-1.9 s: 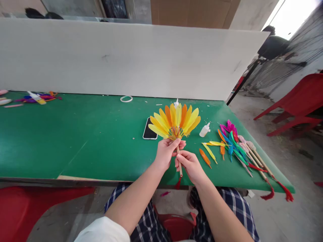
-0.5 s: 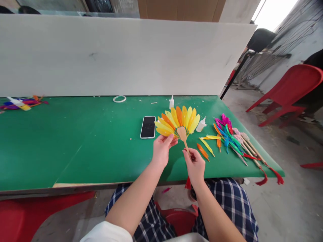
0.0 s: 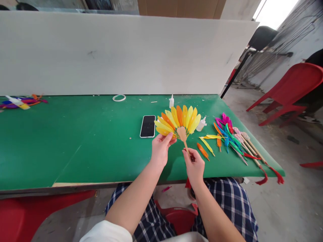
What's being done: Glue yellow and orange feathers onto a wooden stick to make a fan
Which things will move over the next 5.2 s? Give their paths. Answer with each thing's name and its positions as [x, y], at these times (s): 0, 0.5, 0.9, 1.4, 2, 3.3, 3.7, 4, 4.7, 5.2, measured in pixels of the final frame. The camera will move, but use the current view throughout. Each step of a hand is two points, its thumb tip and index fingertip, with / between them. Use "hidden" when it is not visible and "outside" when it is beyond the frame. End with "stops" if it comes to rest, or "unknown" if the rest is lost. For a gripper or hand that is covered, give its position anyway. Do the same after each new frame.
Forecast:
left hand: [173, 133]/[172, 133] [167, 132]/[174, 133] [185, 141]/[185, 141] [185, 140]/[187, 140] [185, 140]/[187, 142] [182, 139]/[181, 140] stops
right hand: [184, 152]/[183, 151] [184, 151]/[184, 149] [182, 152]/[181, 149] [186, 150]/[179, 152] [183, 151]/[178, 158] [185, 142]/[184, 143] [185, 142]/[184, 143] stops

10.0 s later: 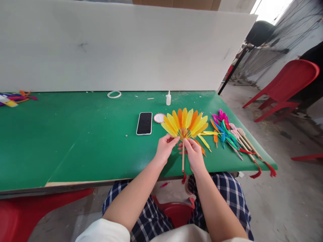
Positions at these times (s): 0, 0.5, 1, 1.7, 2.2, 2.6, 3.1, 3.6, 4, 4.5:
yellow and orange feather fan: [184, 132] [180, 132] [177, 131] [181, 131] [183, 130] [179, 137] [177, 142] stops
left hand: [180, 137]/[179, 139] [182, 138]/[184, 137] [179, 136]/[182, 137] [179, 135]/[185, 138] [171, 133]/[170, 133] [143, 121]/[143, 121] [161, 130]/[163, 130] [163, 129]/[161, 122] stops
right hand: [184, 139]/[181, 142] [181, 142]/[179, 145] [177, 147]/[174, 150] [178, 148]/[177, 151] [180, 148]/[183, 150] [181, 152]/[182, 155] [182, 154]/[182, 152] [183, 159]/[180, 153] stops

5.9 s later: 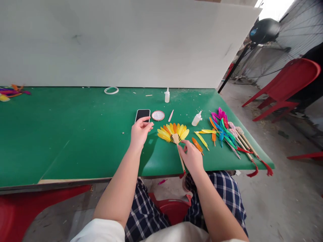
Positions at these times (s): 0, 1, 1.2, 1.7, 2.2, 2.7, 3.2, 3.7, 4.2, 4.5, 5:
white glue bottle with yellow label: [197, 119] [195, 118] [185, 121] [128, 106] [112, 115] [113, 122] [118, 121] [123, 122] [125, 122] stops
small round red-rimmed dish: [158, 116] [158, 116] [158, 116] [158, 116] [158, 116] [158, 117] [151, 139] [148, 144] stops
slim pink tool: [171, 116] [171, 116] [171, 116] [170, 117] hidden hidden hidden hidden hidden [151, 142] [151, 140]
left hand: [154, 123]/[151, 118] [176, 126]/[175, 121] [183, 130]/[181, 120] [114, 109]/[128, 110] [92, 112]/[112, 113] [98, 114]/[114, 120] [103, 111]/[118, 119] [107, 110]/[122, 119] [109, 110]/[124, 118] [111, 110]/[124, 119] [112, 110]/[124, 119]
right hand: [181, 146]/[181, 143] [193, 119]/[193, 116] [183, 124]/[182, 118] [173, 116]/[169, 114] [169, 111]/[167, 109] [156, 122]/[157, 109] [152, 148]/[148, 130] [152, 150]/[151, 138] [149, 144]/[149, 147] [149, 144]/[151, 145] [150, 141]/[150, 143]

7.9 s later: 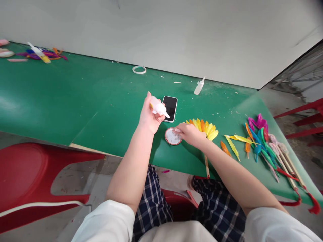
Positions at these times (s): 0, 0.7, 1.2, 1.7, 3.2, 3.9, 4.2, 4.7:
left hand: [149, 89]/[160, 102] [149, 89]/[159, 102] [148, 88]/[160, 102] [150, 88]/[161, 104] [154, 92]/[164, 104] stops
right hand: [176, 130]/[175, 133] [174, 132]/[176, 135] [175, 130]/[174, 133] [176, 131]/[174, 132] [175, 134]/[172, 136] [175, 134]/[173, 137] [176, 134]/[171, 136] [177, 134]/[169, 132]

